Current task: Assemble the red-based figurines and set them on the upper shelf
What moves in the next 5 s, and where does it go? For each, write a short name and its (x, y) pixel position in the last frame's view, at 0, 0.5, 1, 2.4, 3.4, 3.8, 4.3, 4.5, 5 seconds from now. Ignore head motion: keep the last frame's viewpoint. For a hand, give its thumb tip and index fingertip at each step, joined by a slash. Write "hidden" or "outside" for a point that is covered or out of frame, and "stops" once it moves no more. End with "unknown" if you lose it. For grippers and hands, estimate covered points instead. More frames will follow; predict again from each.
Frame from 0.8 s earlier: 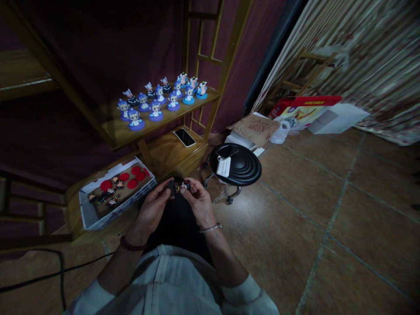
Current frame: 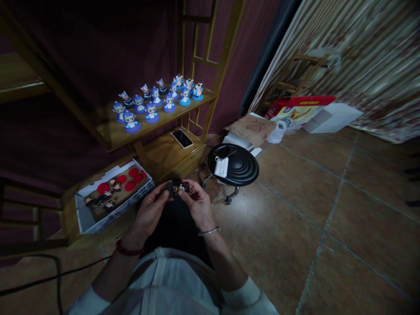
black-haired doll figurine with yellow belt: (183, 188) (183, 188) (190, 177) (191, 179) (187, 172) (185, 170) (182, 172) (183, 176) (179, 178)
round black base: (171, 190) (170, 191) (177, 180) (178, 182) (176, 177) (173, 176) (171, 177) (172, 181) (168, 182)
left hand: (169, 191)/(170, 183) (170, 191)/(172, 184) (176, 180)/(178, 176) (179, 178)/(181, 181) (174, 172)/(177, 176) (172, 172)/(176, 173) (172, 179)/(177, 175) (172, 180)/(176, 181) (169, 181)/(174, 182)
right hand: (179, 192)/(182, 182) (179, 193)/(181, 183) (186, 182)/(184, 172) (185, 182)/(181, 176) (183, 177)/(179, 169) (181, 177)/(176, 169) (180, 177)/(173, 174) (178, 179)/(171, 178) (175, 180)/(167, 179)

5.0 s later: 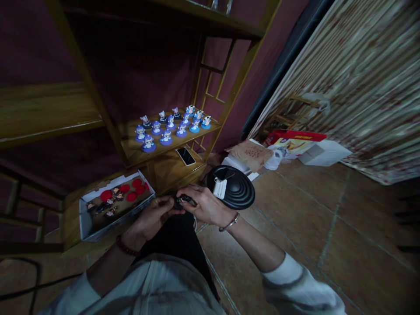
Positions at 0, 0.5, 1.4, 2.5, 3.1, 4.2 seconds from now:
black-haired doll figurine with yellow belt: (186, 199) (184, 195) (180, 187) (178, 187) (174, 188) (149, 179)
round black base: (177, 202) (177, 199) (176, 198) (174, 199) (170, 199) (149, 190)
left hand: (178, 202)/(181, 203) (177, 199)/(179, 199) (171, 194)/(176, 194) (170, 196)/(174, 194) (167, 198)/(169, 195) (144, 191)/(142, 185)
right hand: (182, 201)/(176, 200) (182, 198)/(175, 195) (180, 195)/(176, 182) (175, 195)/(173, 183) (172, 196)/(168, 184) (149, 198)/(147, 163)

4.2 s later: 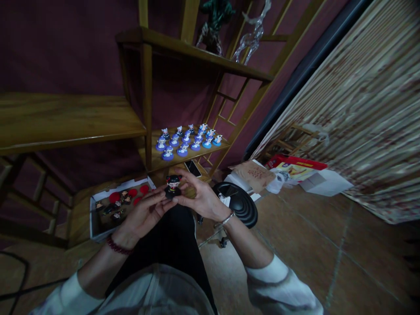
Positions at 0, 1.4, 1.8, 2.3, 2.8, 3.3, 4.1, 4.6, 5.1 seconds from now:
black-haired doll figurine with yellow belt: (173, 184) (81, 123) (61, 111) (22, 98) (2, 82) outside outside outside outside
round black base: (173, 193) (80, 143) (58, 135) (23, 122) (4, 108) outside hidden hidden hidden
left hand: (166, 194)/(167, 189) (74, 145)/(92, 134) (52, 132)/(70, 122) (26, 123)/(42, 115) (5, 107)/(25, 102) outside outside outside outside
right hand: (174, 201)/(174, 170) (88, 150)/(73, 104) (65, 139)/(47, 90) (33, 124)/(11, 80) (8, 105)/outside outside outside outside outside

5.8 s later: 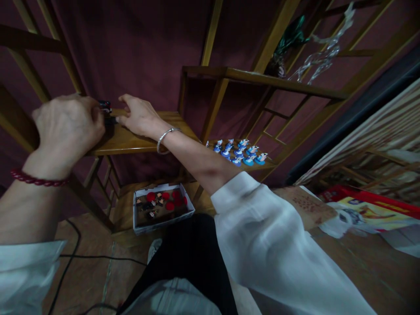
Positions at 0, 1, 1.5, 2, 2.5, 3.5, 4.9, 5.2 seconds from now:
left hand: (101, 111)/(93, 110) (132, 151)/(139, 141) (142, 172)/(152, 162) (151, 188)/(160, 181) (156, 197)/(163, 191) (156, 215)/(162, 212) (155, 217)/(152, 213) unknown
right hand: (116, 117)/(118, 101) (138, 144)/(119, 144) (150, 166)/(131, 162) (159, 182)/(147, 178) (163, 193)/(152, 189) (164, 213)/(159, 214) stops

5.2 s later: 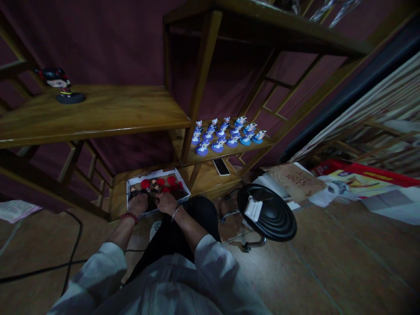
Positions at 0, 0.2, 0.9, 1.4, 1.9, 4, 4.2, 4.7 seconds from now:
black-haired doll figurine: hidden hidden hidden (156, 193) (162, 192) (174, 186) stops
right hand: (156, 202)/(153, 199) (157, 201)/(153, 199) (159, 199)/(154, 192) (159, 198)/(154, 191) (164, 196)/(161, 186) (173, 187)/(173, 181) stops

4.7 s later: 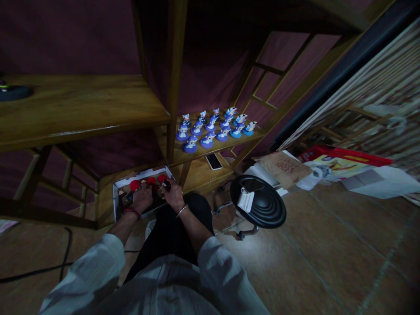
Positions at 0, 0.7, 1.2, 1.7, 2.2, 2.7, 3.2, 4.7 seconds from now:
black-haired doll figurine: (165, 186) (164, 186) (165, 186) (166, 185) (169, 184) (173, 186) (176, 186) (183, 190)
round red base: hidden hidden hidden hidden (157, 184) (161, 184) (165, 183) (170, 188)
right hand: (162, 187)/(163, 181) (162, 188)/(163, 180) (162, 187)/(163, 180) (163, 186)/(164, 179) (165, 183)/(168, 179) (169, 186)/(172, 181) (172, 188)/(175, 182) (178, 193)/(183, 187)

